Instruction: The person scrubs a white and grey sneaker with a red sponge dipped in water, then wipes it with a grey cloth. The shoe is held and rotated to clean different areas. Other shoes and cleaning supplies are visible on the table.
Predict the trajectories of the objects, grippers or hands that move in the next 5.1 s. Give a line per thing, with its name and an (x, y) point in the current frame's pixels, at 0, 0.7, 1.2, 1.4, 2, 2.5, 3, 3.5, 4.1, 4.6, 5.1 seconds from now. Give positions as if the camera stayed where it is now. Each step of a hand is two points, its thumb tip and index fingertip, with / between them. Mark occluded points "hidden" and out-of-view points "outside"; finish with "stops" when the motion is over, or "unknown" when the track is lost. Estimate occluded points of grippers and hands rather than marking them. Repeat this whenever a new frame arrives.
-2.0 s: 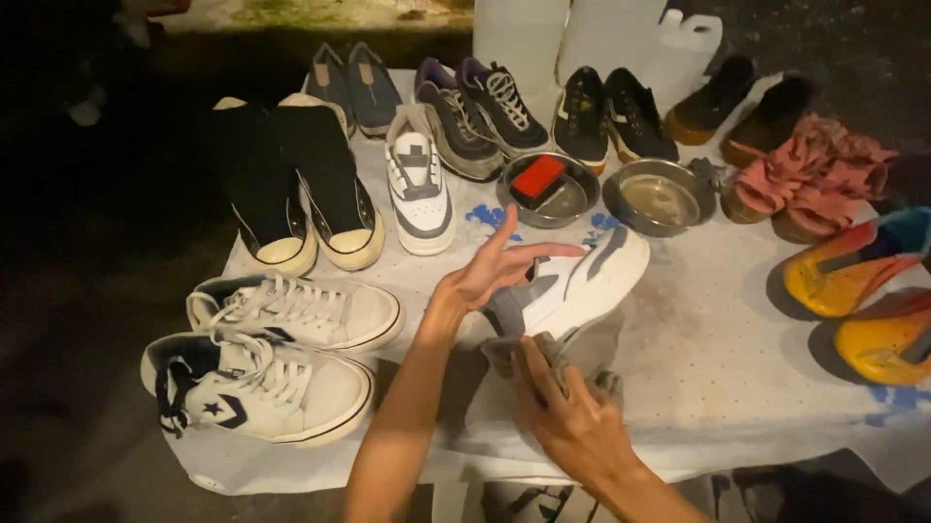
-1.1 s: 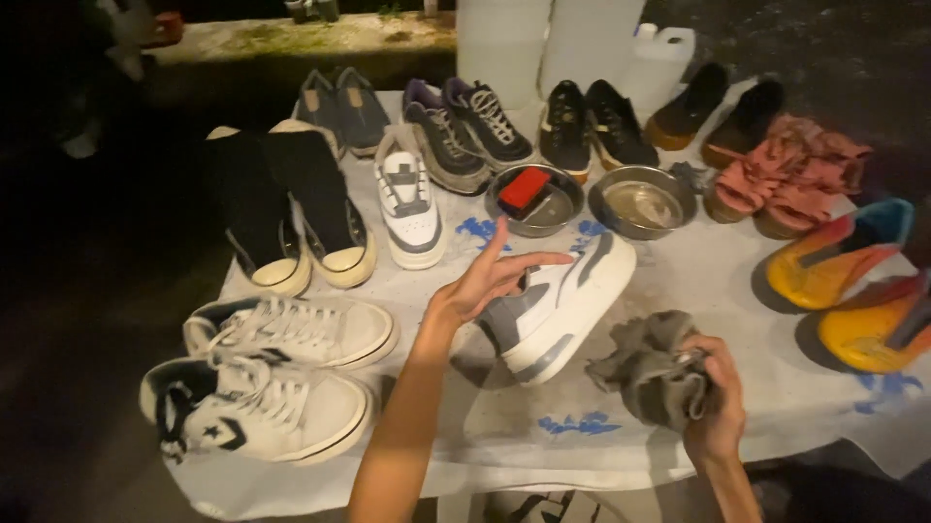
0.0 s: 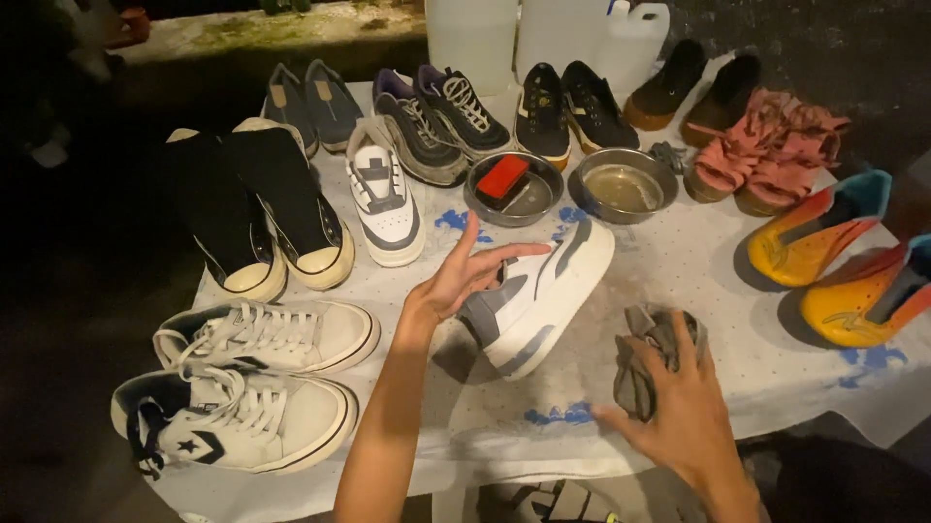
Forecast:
grey cloth: (655, 359) (599, 293) (589, 285) (590, 290) (541, 341) (655, 302) (611, 294) (613, 299) (609, 303) (609, 309) (605, 319)
left hand: (469, 211)/(549, 244) (466, 210)/(549, 245) (474, 211)/(551, 246) (476, 212)/(555, 247) (482, 217)/(561, 249) (479, 215)/(558, 246) (477, 219)/(553, 246) (491, 222)/(560, 249) stops
right hand: (604, 393)/(623, 343) (594, 316)/(598, 258) (577, 325)/(575, 265) (592, 322)/(573, 274) (540, 378)/(506, 339) (637, 305)/(644, 272) (617, 330)/(583, 283) (619, 333)/(581, 292) (611, 323)/(571, 298) (619, 309)/(573, 280) (590, 341)/(567, 308)

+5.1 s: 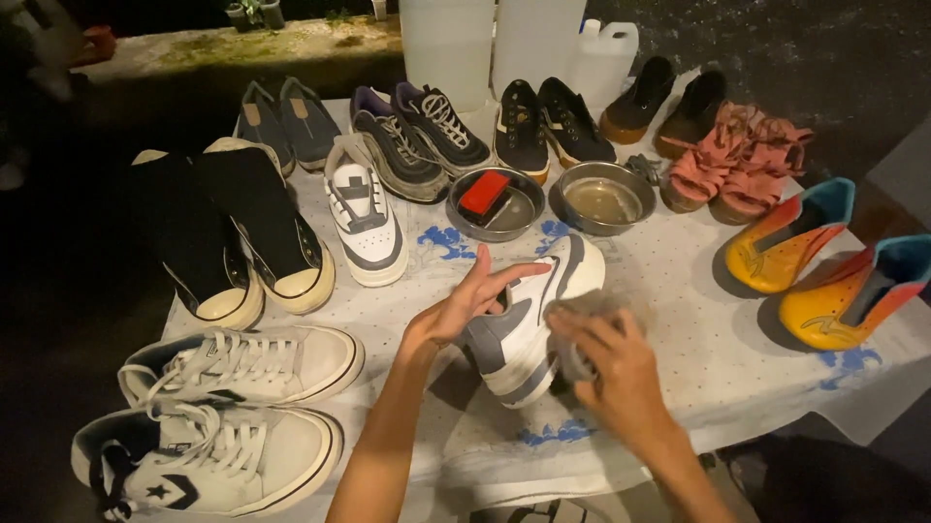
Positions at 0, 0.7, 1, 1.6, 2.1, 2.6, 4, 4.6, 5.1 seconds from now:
white and grey sneaker: (532, 320) (533, 319) (541, 308) (529, 316) (535, 313) (538, 318) (549, 295) (542, 290) (537, 289)
grey cloth: (594, 334) (569, 350) (545, 388) (587, 364) (551, 425) (572, 399) (783, 357) (711, 308) (712, 310)
left hand: (480, 242)/(550, 265) (480, 247)/(550, 267) (480, 245)/(550, 267) (474, 245)/(545, 264) (474, 242)/(546, 265) (478, 243)/(549, 266) (553, 255)/(555, 281) (545, 240)/(488, 260) (538, 264)/(547, 260)
right hand: (579, 357)/(555, 325) (577, 377)/(551, 318) (515, 435)/(501, 382) (584, 372)/(580, 320) (513, 488)/(491, 427) (528, 430)/(550, 379) (797, 330)/(819, 318) (679, 337)/(684, 308) (665, 341)/(687, 307)

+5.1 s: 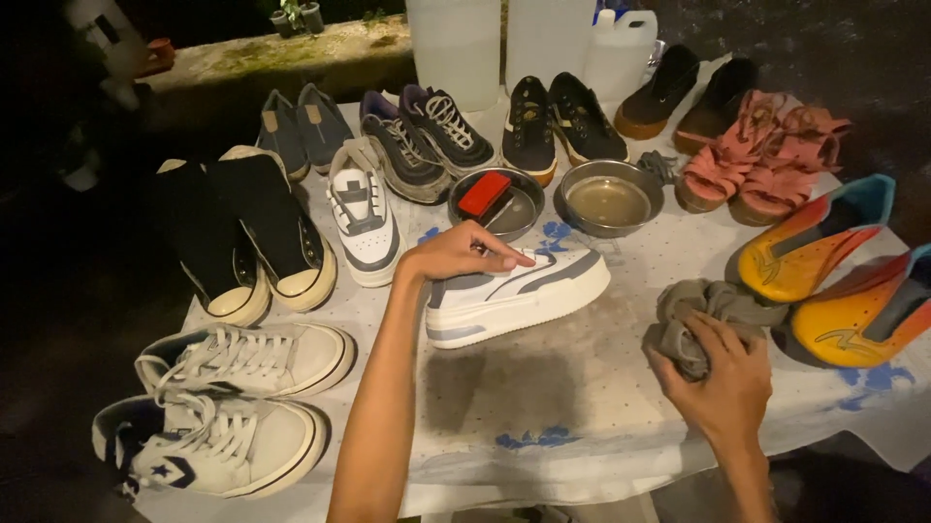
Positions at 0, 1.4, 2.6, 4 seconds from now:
white and grey sneaker: (516, 293) (514, 294) (515, 294) (527, 315)
grey cloth: (708, 320) (709, 317) (711, 319) (683, 335)
left hand: (515, 269)/(531, 264) (517, 277)/(532, 265) (517, 283)/(533, 267) (540, 351)/(556, 327)
right hand: (657, 350)/(682, 315) (682, 341)/(686, 316) (683, 338)/(685, 315) (666, 316)/(647, 263)

